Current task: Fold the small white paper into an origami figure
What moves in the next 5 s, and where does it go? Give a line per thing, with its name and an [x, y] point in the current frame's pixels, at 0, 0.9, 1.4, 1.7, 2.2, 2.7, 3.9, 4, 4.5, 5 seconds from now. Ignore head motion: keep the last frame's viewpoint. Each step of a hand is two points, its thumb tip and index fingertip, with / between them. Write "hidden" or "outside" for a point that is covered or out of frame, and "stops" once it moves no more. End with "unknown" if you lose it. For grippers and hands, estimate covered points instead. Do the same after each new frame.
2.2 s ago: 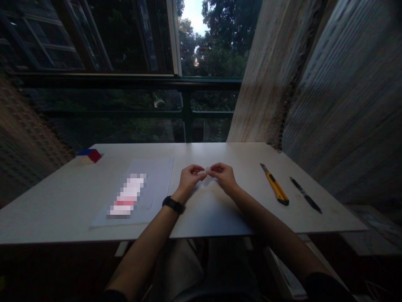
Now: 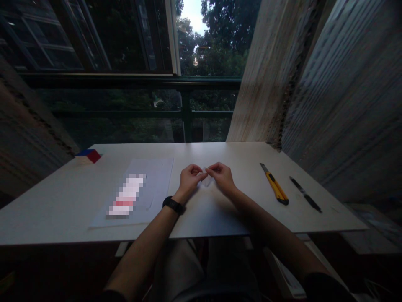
left hand: [208, 175]/[201, 172] [211, 181]/[203, 178] [212, 183]/[205, 181] [212, 183]/[204, 180] [212, 184]/[202, 179] [212, 179]/[204, 173] [213, 180]/[207, 172] [213, 179]/[207, 172] [210, 176]/[205, 169] [208, 173]/[204, 169]
right hand: [205, 169]/[210, 171] [207, 176]/[212, 171] [208, 179]/[213, 172] [208, 179]/[214, 172] [206, 181]/[209, 174] [208, 171]/[208, 169] [206, 177]/[207, 176] [205, 178]/[206, 176] [208, 171]/[209, 170] [207, 178]/[210, 170]

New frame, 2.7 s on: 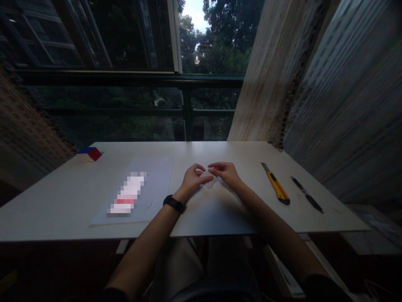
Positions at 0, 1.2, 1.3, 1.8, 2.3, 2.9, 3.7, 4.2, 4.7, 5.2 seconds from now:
small folded white paper: [209, 180] [205, 175] [205, 175] [208, 172] [208, 174] [204, 173] [202, 171] stops
left hand: [213, 178]/[205, 172] [213, 179]/[208, 171] [213, 178]/[207, 171] [211, 175]/[206, 168] [209, 171]/[205, 168] [207, 168]/[202, 165] [207, 169]/[201, 165] [202, 166]/[198, 158] [204, 167]/[202, 160] [206, 166]/[199, 158]

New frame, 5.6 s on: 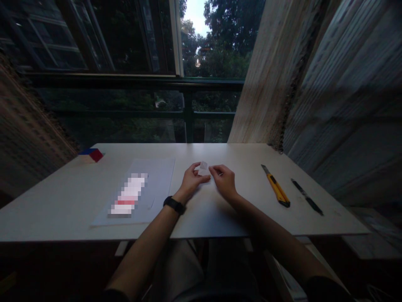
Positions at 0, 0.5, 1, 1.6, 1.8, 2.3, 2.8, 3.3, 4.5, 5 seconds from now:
small folded white paper: [203, 170] [205, 170] [204, 171] [206, 169] [206, 170] [206, 171] [207, 169] [208, 167] [212, 177] [212, 177]
left hand: [212, 178]/[204, 165] [209, 172]/[208, 171] [209, 172]/[208, 172] [210, 171]/[208, 171] [210, 172]/[208, 172] [210, 173]/[208, 173] [209, 171]/[207, 171] [211, 173]/[207, 173] [216, 190]/[213, 185] [216, 190]/[212, 186]
right hand: [211, 169]/[209, 170] [209, 170]/[209, 169] [208, 172]/[208, 170] [213, 168]/[209, 170] [211, 170]/[209, 170] [209, 174]/[209, 172] [210, 173]/[212, 170] [210, 171]/[212, 170] [212, 184]/[212, 174] [211, 184]/[212, 176]

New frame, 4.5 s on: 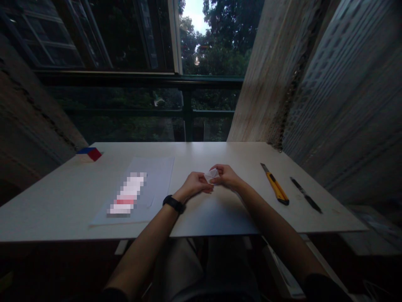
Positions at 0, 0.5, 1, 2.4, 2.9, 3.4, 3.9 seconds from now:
left hand: [215, 188]/[212, 184] [215, 189]/[211, 185] [213, 180]/[212, 180] [215, 184]/[211, 179] [215, 189]/[207, 178] stops

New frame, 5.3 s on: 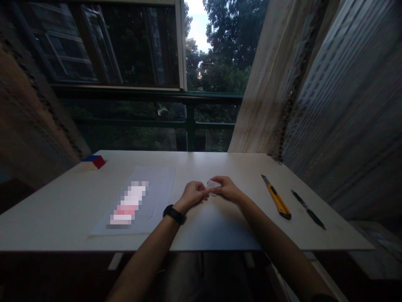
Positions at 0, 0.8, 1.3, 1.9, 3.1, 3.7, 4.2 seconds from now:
left hand: [212, 191]/[206, 195] [206, 183]/[205, 189] [208, 186]/[208, 190] [209, 185]/[208, 190] [207, 181]/[204, 188] stops
right hand: [210, 192]/[209, 185] [210, 186]/[211, 177] [210, 195]/[207, 184] [210, 194]/[207, 184] [209, 188]/[209, 178] [210, 183]/[209, 176] [209, 188]/[207, 178]

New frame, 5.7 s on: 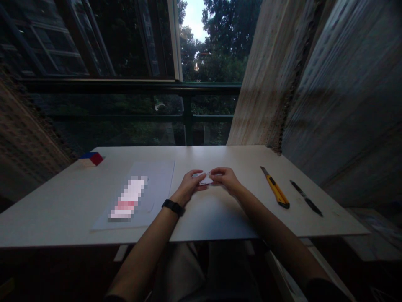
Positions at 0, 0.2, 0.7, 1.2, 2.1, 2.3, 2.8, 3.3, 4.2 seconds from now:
left hand: [207, 175]/[204, 172] [206, 175]/[205, 173] [209, 178]/[204, 169] [209, 180]/[204, 170] [210, 185]/[208, 175] [210, 184]/[209, 175] [211, 185]/[210, 176] [212, 181]/[210, 177] [207, 174]/[203, 169]
right hand: [209, 178]/[211, 175] [208, 179]/[209, 176] [208, 178]/[208, 176] [209, 180]/[208, 177] [213, 184]/[211, 180] [214, 184]/[212, 180] [217, 187]/[214, 182] [216, 187]/[213, 183] [208, 175]/[210, 178]

